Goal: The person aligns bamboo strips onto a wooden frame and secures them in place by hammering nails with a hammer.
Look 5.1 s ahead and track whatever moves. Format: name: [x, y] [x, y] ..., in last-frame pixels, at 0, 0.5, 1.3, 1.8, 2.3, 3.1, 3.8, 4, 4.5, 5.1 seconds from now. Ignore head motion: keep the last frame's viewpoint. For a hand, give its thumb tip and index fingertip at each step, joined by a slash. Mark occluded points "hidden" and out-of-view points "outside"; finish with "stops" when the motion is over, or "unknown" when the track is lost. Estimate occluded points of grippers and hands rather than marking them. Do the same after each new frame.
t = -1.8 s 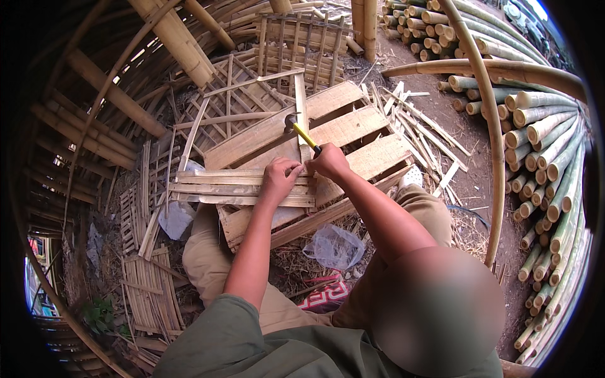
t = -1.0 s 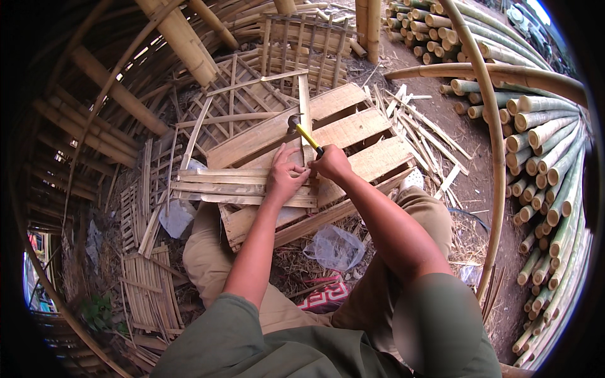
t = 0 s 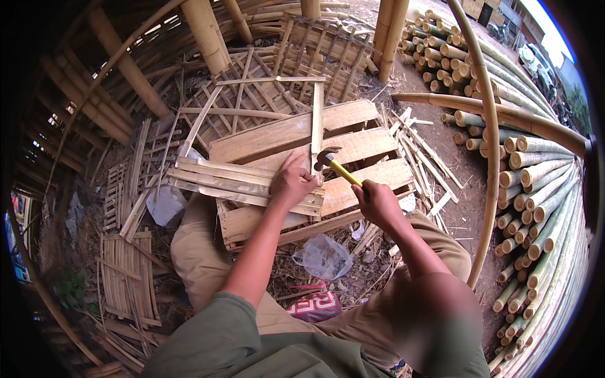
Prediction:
claw hammer with yellow and black handle: [344, 173] [339, 176] [342, 165] [325, 155] [335, 136] [332, 150] [339, 154] [341, 142] [339, 154] [333, 157]
left hand: [314, 180]/[308, 183] [313, 181]/[307, 184] [312, 180]/[305, 182] [314, 179]/[308, 181] [314, 158]/[308, 161] stops
right hand: [354, 187]/[364, 196] [350, 191]/[362, 198] [336, 190]/[349, 198] [318, 181]/[325, 181] [317, 161]/[329, 159] [341, 164]/[352, 180] [345, 170]/[356, 181] [346, 163]/[356, 174] [346, 167]/[356, 178] [341, 173]/[352, 183]

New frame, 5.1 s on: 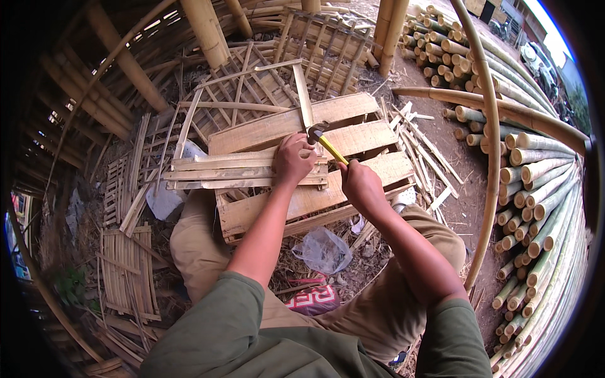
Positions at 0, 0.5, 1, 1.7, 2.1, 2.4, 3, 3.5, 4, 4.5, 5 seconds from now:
claw hammer with yellow and black handle: [332, 149] [334, 153] [331, 158] [339, 151] [334, 152] [342, 152] [334, 156] [333, 155] [333, 153] [343, 140] [334, 150]
left hand: [313, 151]/[308, 151] [313, 151]/[309, 154] [295, 144]/[299, 140] [276, 141]/[271, 126] [277, 142]/[272, 128] [278, 143]/[274, 129] [298, 143]/[268, 124] unknown

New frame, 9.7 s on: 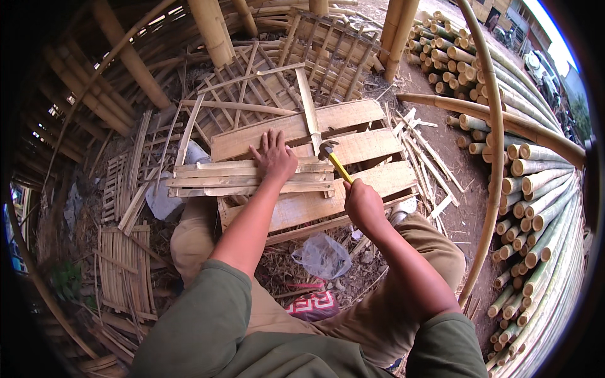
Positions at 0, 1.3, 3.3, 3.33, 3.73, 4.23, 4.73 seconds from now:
claw hammer with yellow and black handle: [339, 166] [340, 165] [355, 133] [353, 132] [361, 129] stops
bamboo frame with nailed slats: [251, 151] [250, 152] [246, 149] [243, 148] [247, 151] [259, 152] [267, 153]
left hand: [284, 147]/[277, 130] [284, 149]/[278, 131] [181, 176]/[186, 182] [180, 177]/[185, 183] [184, 186]/[190, 191] [195, 187]/[200, 196] [241, 158]/[237, 144]
right hand: [345, 183]/[354, 194] [347, 183]/[357, 193] [339, 159]/[353, 155] [339, 157]/[353, 154] [351, 150]/[360, 150] [359, 161]/[370, 157] [355, 160]/[366, 158]

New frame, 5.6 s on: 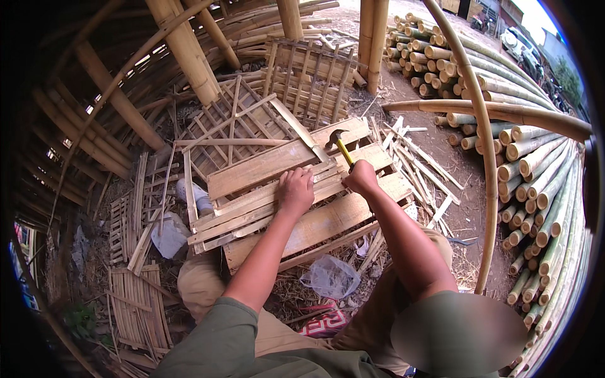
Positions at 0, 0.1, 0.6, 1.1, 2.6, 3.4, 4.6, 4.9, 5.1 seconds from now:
claw hammer with yellow and black handle: [345, 153] [344, 153] [350, 159] [350, 161] [347, 166] [369, 188] [362, 161] [366, 137] [365, 125]
left hand: [311, 180]/[311, 174] [311, 181]/[311, 173] [314, 183]/[311, 170] [315, 183]/[311, 171] [312, 177]/[310, 178] [306, 178]/[299, 160] [303, 170]/[298, 164] [295, 157]/[293, 163] [295, 150]/[293, 154]
right hand: [349, 179]/[353, 177] [347, 179]/[353, 176] [354, 170]/[365, 187] [355, 173]/[365, 189] [351, 179]/[359, 192] [374, 204]/[383, 212] [347, 184]/[356, 184] [343, 159]/[358, 156] [341, 147]/[358, 144]

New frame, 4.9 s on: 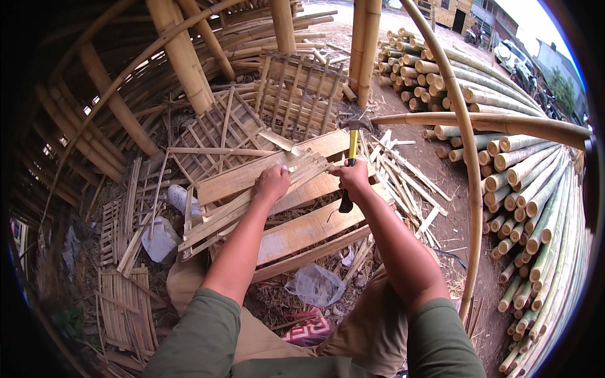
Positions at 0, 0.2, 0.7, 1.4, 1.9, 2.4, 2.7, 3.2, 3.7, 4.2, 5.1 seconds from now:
claw hammer with yellow and black handle: [353, 149] [353, 137] [355, 141] [319, 147] [320, 135] [319, 156] [317, 156] [311, 155] [321, 154] [336, 122] [337, 146]
left hand: [284, 167]/[282, 173] [285, 161]/[283, 165] [290, 164]/[287, 164] [293, 167]/[282, 155] [296, 168]/[288, 154] [299, 169]/[291, 156] [291, 163]/[287, 160] [279, 160]/[265, 149] [280, 161]/[271, 156] [280, 162]/[271, 155] [287, 157]/[288, 154]
right hand: [331, 170]/[345, 167] [329, 159]/[345, 156] [337, 161]/[345, 159] [323, 158]/[334, 169] [324, 148]/[337, 161] [327, 166]/[339, 173] [325, 171]/[334, 175] [320, 167]/[331, 174] [325, 166]/[333, 177] [334, 139]/[340, 151] [328, 163]/[342, 172]

